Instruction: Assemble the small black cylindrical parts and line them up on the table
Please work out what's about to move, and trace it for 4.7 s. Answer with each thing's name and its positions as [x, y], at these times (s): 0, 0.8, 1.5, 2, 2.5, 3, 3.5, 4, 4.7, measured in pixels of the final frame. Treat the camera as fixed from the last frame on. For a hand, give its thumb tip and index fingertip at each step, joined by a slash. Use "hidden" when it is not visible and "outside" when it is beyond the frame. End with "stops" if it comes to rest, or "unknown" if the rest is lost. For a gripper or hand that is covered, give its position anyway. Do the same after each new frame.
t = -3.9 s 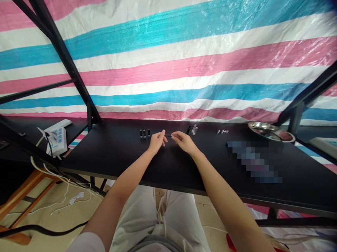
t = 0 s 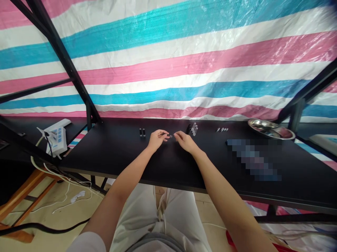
small black cylindrical cap: [167, 135] [169, 133] [166, 132] [169, 137] [169, 137] [181, 138] [188, 134] hidden hidden
small clear tube with dark insert: [171, 137] [174, 133] [172, 136] [193, 135] [194, 135] [194, 137] [194, 135] [194, 135] hidden
left hand: [167, 135]/[167, 133] [168, 130]/[167, 133] [169, 132]/[166, 132] [170, 139]/[170, 138] [170, 139]/[170, 138] [183, 141]/[182, 139] [190, 137]/[189, 137] [175, 135]/[174, 132] [144, 131]/[145, 130]
right hand: [175, 135]/[175, 137] [177, 131]/[177, 137] [174, 138]/[173, 138] [193, 136]/[193, 136] [193, 136]/[194, 137] [193, 139]/[197, 140] [193, 140]/[196, 142] [189, 140]/[192, 145] [179, 136]/[183, 143]

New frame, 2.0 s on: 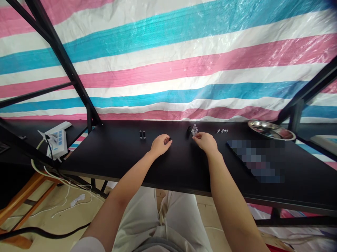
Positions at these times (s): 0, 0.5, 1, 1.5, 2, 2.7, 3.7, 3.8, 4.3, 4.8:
small black cylindrical cap: [170, 139] [169, 139] [181, 140] [188, 136] hidden hidden hidden hidden hidden hidden
small black cylindrical cap: [144, 133] [144, 133] [144, 133] [144, 133] [144, 133] [144, 132] [170, 137] [170, 137] [169, 137] [165, 137]
small clear tube with dark insert: [144, 137] [144, 137] [144, 137] [144, 137] [144, 137] [145, 137] [175, 137] [175, 137] [174, 137] [172, 137]
left hand: [171, 141]/[170, 140] [171, 141]/[170, 140] [184, 143]/[183, 141] [191, 139]/[189, 139] [175, 137]/[174, 134] [144, 133]/[145, 133] [171, 136]/[172, 140] [170, 135]/[172, 141] [166, 133]/[169, 140] [165, 133]/[166, 140]
right hand: [193, 138]/[194, 138] [193, 138]/[195, 138] [194, 141]/[197, 142] [193, 142]/[196, 144] [189, 142]/[192, 147] [179, 138]/[184, 145] [177, 133]/[178, 142] [177, 133]/[177, 142] [175, 135]/[175, 140] [173, 136]/[173, 140]

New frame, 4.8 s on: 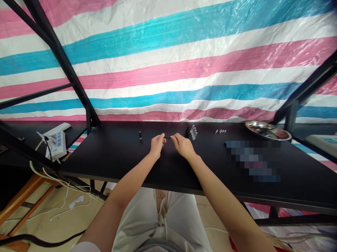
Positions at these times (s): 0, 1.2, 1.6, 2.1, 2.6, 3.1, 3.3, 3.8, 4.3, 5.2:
small black cylindrical cap: [164, 137] [165, 135] [177, 142] [188, 139] [188, 138] hidden hidden hidden hidden hidden
small clear tube with dark insert: [171, 137] [194, 141] [193, 140] [194, 141] [194, 140] hidden hidden hidden hidden hidden
small black cylindrical cap: [140, 133] [140, 133] [140, 133] [140, 133] [140, 133] [142, 134] [143, 135] [145, 136] [153, 138] [159, 142]
small clear tube with dark insert: [141, 138] [141, 138] [141, 138] [141, 138] [141, 138] hidden hidden hidden hidden [162, 146]
left hand: [164, 134]/[165, 141] [168, 136]/[167, 135] [179, 144]/[179, 142] [191, 140]/[189, 140] [187, 143]/[184, 142] [148, 130]/[145, 122] [145, 131]/[141, 125] [147, 137]/[147, 137] [156, 135]/[153, 143] [160, 131]/[158, 137]
right hand: [172, 137]/[172, 140] [193, 142]/[194, 142] [193, 142]/[194, 142] [193, 142]/[195, 142] [192, 141]/[196, 141] [193, 141]/[200, 138] [193, 141]/[200, 138] [192, 143]/[197, 142] [175, 144]/[181, 147] [162, 146]/[160, 145]

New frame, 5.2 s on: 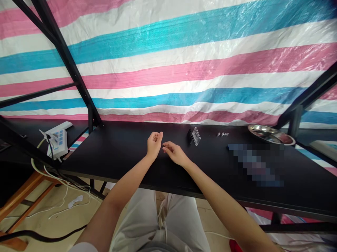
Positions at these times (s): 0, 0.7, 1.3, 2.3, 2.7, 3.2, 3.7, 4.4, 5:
small black cylindrical cap: [161, 143] [169, 138] [167, 140] [178, 144] [192, 144] [192, 144] [188, 145] [179, 138] [177, 135]
small clear tube with dark insert: [163, 147] [173, 139] [172, 141] [196, 145] [197, 145] [196, 148] [196, 146] [189, 139] [186, 138]
left hand: [162, 132]/[160, 139] [171, 141]/[170, 138] [167, 135]/[166, 144] [182, 147]/[180, 147] [194, 146]/[191, 146] [193, 148]/[193, 139] [189, 146]/[189, 145] [179, 138]/[180, 137] [177, 135]/[177, 135]
right hand: [164, 148]/[162, 147] [176, 139]/[174, 138] [174, 140]/[174, 137] [194, 146]/[195, 147] [196, 147]/[198, 148] [195, 148]/[198, 148] [196, 147]/[197, 148] [189, 144]/[188, 146] [187, 144]/[187, 147]

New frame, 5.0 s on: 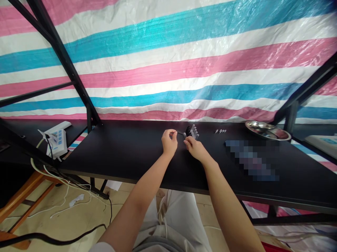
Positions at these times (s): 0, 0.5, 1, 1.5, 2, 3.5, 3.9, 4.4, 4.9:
small black cylindrical cap: [175, 132] [177, 135] [175, 137] [170, 141] [169, 140] [143, 133] stops
small clear tube with dark insert: [184, 135] [181, 139] [180, 139] [174, 142] [172, 142] hidden hidden [143, 137] [143, 137]
left hand: [175, 132]/[176, 132] [177, 133]/[178, 134] [176, 138]/[177, 136] [171, 141]/[172, 139] [172, 144]/[171, 142] [144, 136]/[144, 137] [148, 136]/[142, 129] [187, 147]/[191, 135] [187, 140]/[189, 139]
right hand: [185, 141]/[185, 144] [183, 143]/[182, 145] [179, 141]/[179, 140] [175, 144]/[173, 142] [171, 145]/[171, 144] [199, 142]/[201, 138] [194, 143]/[197, 142] stops

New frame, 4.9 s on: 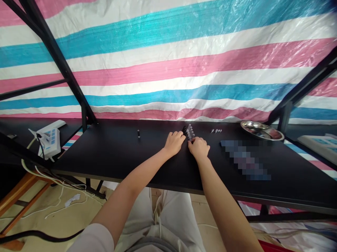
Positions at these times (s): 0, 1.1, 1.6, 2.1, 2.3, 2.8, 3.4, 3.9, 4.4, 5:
small black cylindrical cap: [185, 135] [173, 137] [168, 137] [169, 142] [170, 142] [171, 143] [158, 137] [145, 132] stops
small clear tube with dark insert: [190, 141] [178, 141] [174, 141] [174, 143] [175, 143] [175, 145] [157, 140] [145, 137] stops
left hand: [182, 140]/[184, 139] [173, 137]/[173, 137] [168, 138]/[167, 139] [169, 143]/[169, 142] [171, 144]/[171, 143] [173, 145]/[173, 143] [129, 126]/[132, 130] [117, 128]/[121, 131] [117, 128]/[121, 131] [177, 146]/[181, 133]
right hand: [190, 141]/[191, 141] [181, 144]/[182, 145] [179, 144]/[179, 146] [177, 143]/[177, 145] [177, 144]/[177, 146] [174, 145]/[176, 147] [157, 142]/[159, 143] [145, 137]/[146, 138] [149, 135]/[149, 133] [198, 138]/[199, 134]

